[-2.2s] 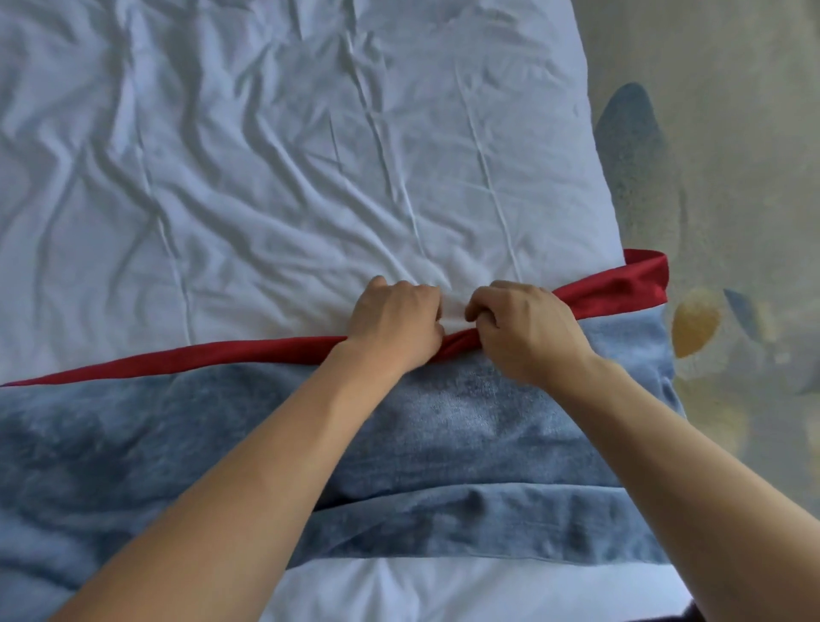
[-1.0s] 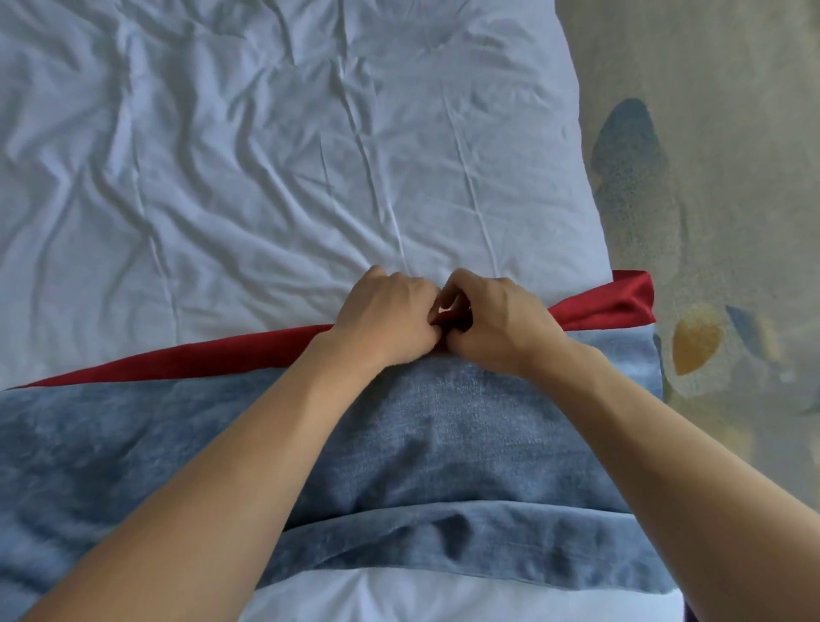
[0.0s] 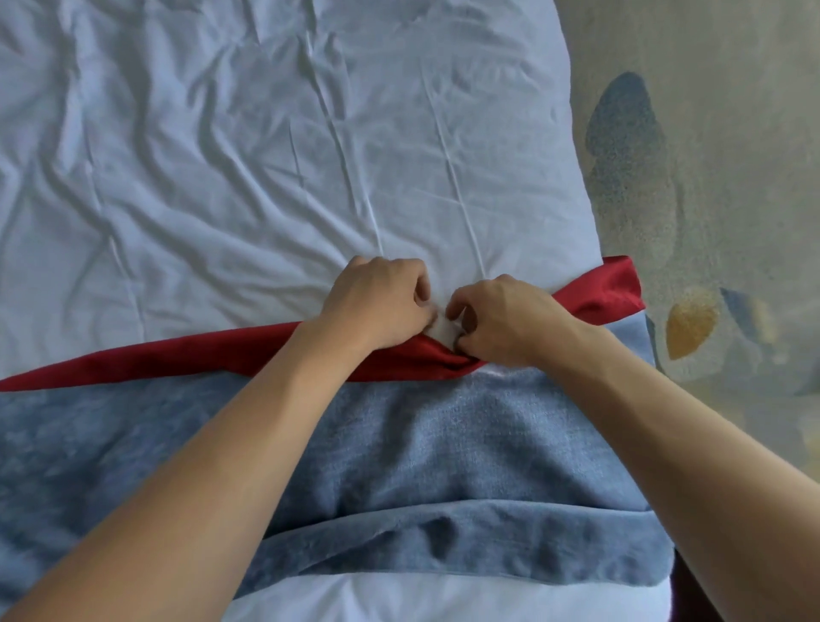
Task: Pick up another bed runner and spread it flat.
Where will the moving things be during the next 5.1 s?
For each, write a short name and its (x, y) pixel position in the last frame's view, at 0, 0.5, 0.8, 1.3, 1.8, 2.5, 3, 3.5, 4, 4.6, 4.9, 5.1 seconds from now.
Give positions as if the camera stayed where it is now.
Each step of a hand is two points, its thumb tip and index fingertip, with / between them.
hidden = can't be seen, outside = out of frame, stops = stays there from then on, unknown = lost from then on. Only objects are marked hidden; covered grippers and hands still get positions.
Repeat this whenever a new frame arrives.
blue bed runner with red band: (179, 430) (170, 422) (167, 428) (176, 435) (141, 419) (136, 407) (134, 397) (112, 429) (157, 443) (94, 477) (111, 463) (115, 464)
left hand: (435, 300)/(424, 295) (445, 298)/(432, 297) (431, 323)/(431, 321) (428, 332)/(423, 335) (410, 315)/(396, 308) (356, 247)/(351, 265) (367, 233)/(355, 228) (271, 304)/(261, 303) (149, 296)/(165, 299) (117, 344)/(108, 346) (101, 330)/(113, 337) (107, 360)/(119, 358)
right hand: (462, 336)/(445, 320) (481, 302)/(473, 296) (508, 327)/(497, 314) (501, 313)/(503, 314) (520, 294)/(511, 293) (476, 260)/(478, 258) (476, 224)/(477, 217) (289, 240)/(300, 243) (228, 316)/(233, 313) (140, 340)/(175, 323) (161, 342)/(161, 339) (159, 329)/(161, 323)

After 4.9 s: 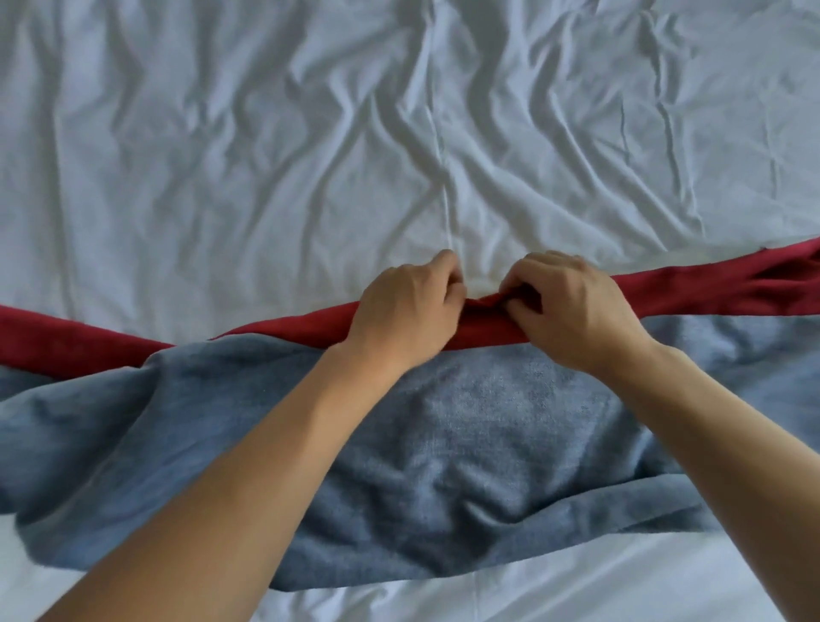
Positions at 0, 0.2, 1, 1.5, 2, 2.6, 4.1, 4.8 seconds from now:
blue bed runner with red band: (455, 417) (462, 418) (468, 406) (462, 403) (460, 381) (454, 366) (223, 416) (131, 396)
left hand: (462, 281)/(458, 290) (451, 312)/(449, 313) (437, 292)/(435, 299) (434, 298)/(432, 303) (391, 197)/(390, 197) (368, 184)/(363, 179) (78, 265)/(92, 276) outside
right hand: (512, 301)/(507, 299) (519, 288)/(519, 282) (477, 251)/(477, 255) (478, 249)/(479, 249) (438, 222)/(436, 209) (413, 189)/(413, 186) (144, 261)/(150, 255) (30, 213)/(38, 209)

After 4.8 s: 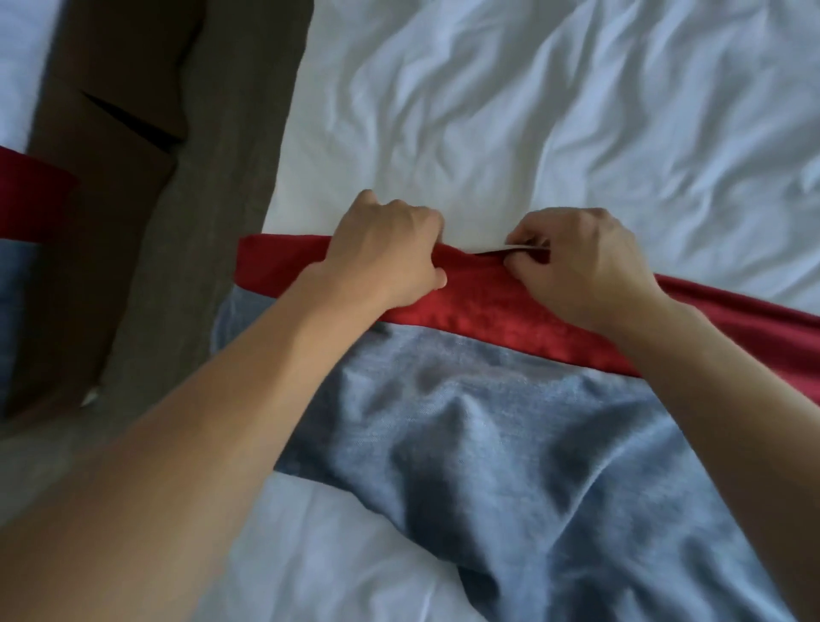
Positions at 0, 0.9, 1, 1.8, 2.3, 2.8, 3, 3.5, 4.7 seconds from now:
blue bed runner with red band: (692, 526) (621, 501) (597, 498) (561, 462) (492, 460) (468, 438) (480, 437) (464, 449) (484, 460)
left hand: (449, 261)/(427, 239) (380, 200)/(381, 202) (369, 185)/(366, 184) (315, 197)/(313, 199) (269, 219)/(266, 211) (226, 258)/(227, 254) (255, 258)/(241, 228) (223, 294)/(220, 291) (251, 285)/(242, 272)
right hand: (515, 249)/(506, 240) (429, 224)/(427, 220) (394, 221)/(393, 219) (346, 210)/(342, 221) (305, 191)/(304, 191) (274, 185)/(283, 194) (248, 207)/(279, 225) (245, 241)/(261, 249) (259, 190)/(263, 179)

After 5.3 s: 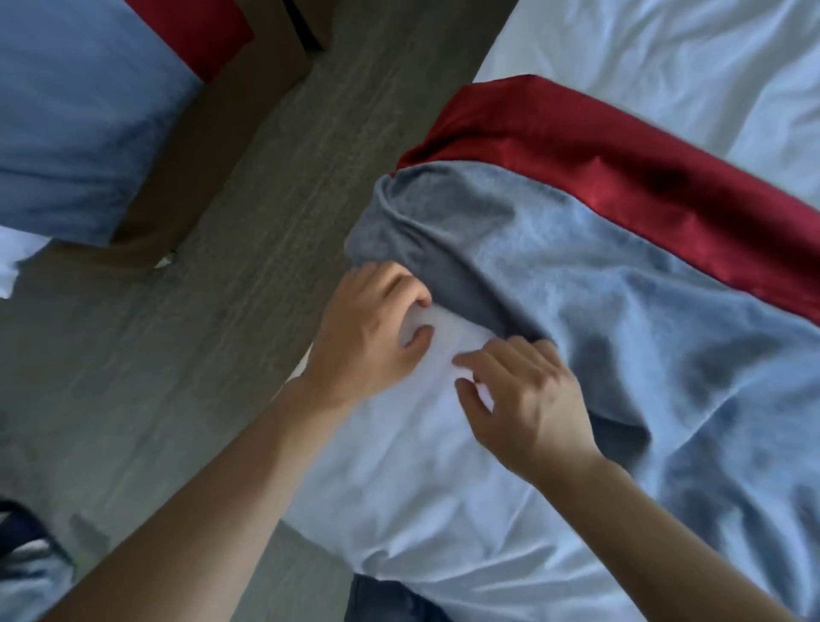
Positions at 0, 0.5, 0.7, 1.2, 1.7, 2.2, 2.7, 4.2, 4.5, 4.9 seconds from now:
blue bed runner with red band: (730, 385) outside outside (787, 511) (759, 453) (765, 488) (794, 530) (639, 471) (725, 492) outside
left hand: (421, 320)/(416, 305) (452, 302)/(453, 298) (434, 320)/(440, 321) (457, 238)/(459, 233) (475, 319)/(472, 299) (475, 318)/(483, 319) (435, 358)/(441, 355) (291, 295)/(294, 289) (291, 330)/(290, 317) (532, 459)/(561, 461)
right hand: (474, 369)/(466, 362) (586, 329)/(573, 316) (564, 370)/(547, 360) (533, 385)/(543, 343) (562, 325)/(561, 326) (512, 365)/(510, 361) (506, 419)/(506, 423) (420, 372)/(417, 368) (457, 414)/(449, 378) (725, 589)/(751, 546)

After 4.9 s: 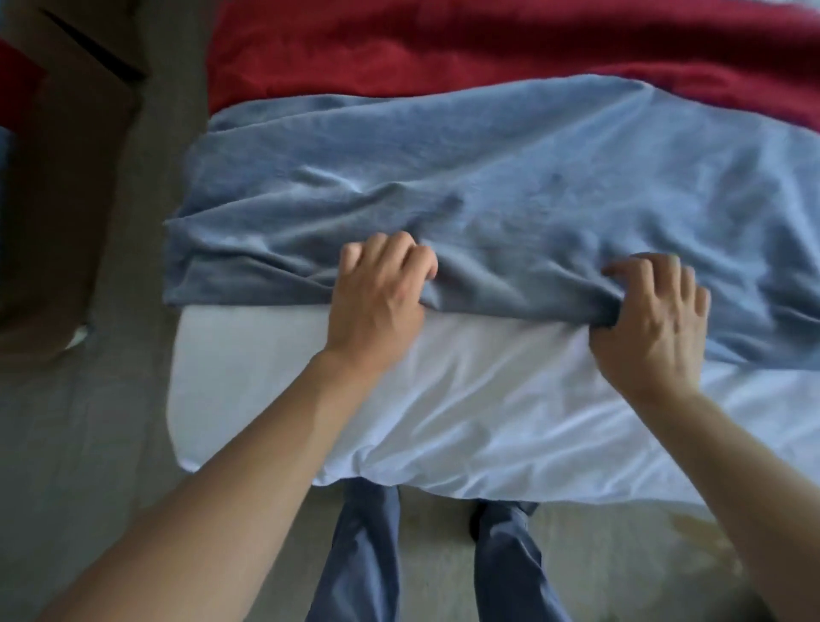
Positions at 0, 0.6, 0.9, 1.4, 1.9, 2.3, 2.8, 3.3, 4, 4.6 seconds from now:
blue bed runner with red band: (679, 192) (710, 180) (693, 181) (672, 195) (725, 222) (790, 225) outside outside outside outside
left hand: (394, 291)/(417, 278) (518, 221)/(516, 234) (588, 279)/(569, 275) (563, 309)/(561, 318) (701, 386)/(739, 333) outside outside outside outside outside
right hand: (617, 327)/(616, 277) (770, 262)/(769, 250) (713, 302)/(710, 291) (738, 340)/(736, 350) (803, 388)/outside outside outside outside outside outside

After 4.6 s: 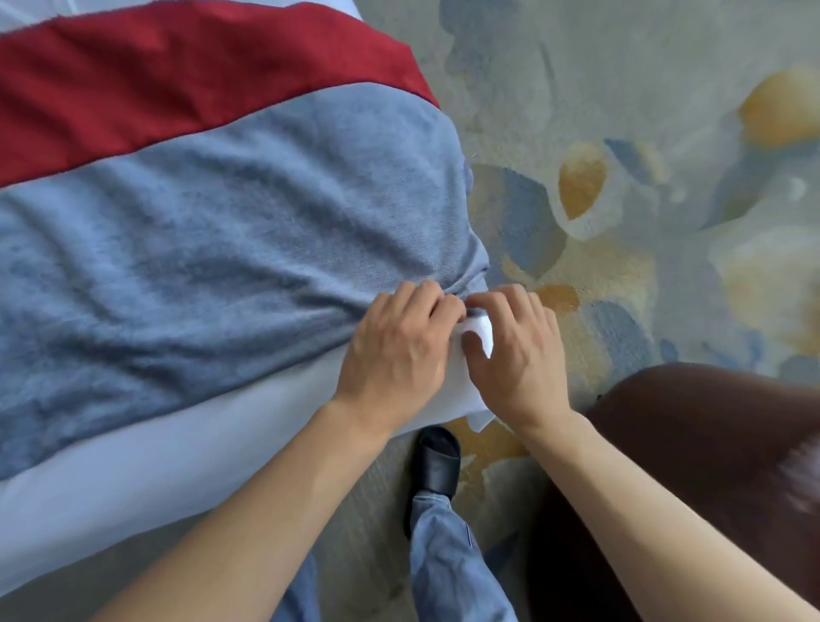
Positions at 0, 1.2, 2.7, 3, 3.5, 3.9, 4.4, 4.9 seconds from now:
blue bed runner with red band: (102, 269) outside (222, 177) (200, 134) outside stops
left hand: (438, 323)/(445, 321) (411, 251)/(404, 263) (390, 35)/(348, 60) outside outside (258, 88)/(246, 27) (169, 137)/(134, 73) outside
right hand: (476, 332)/(475, 309) (459, 266)/(451, 257) (407, 84)/(408, 99) (401, 72)/(403, 74) (330, 77)/(345, 39) (338, 73)/(376, 36) (270, 62)/(298, 20) (116, 181)/(129, 129)

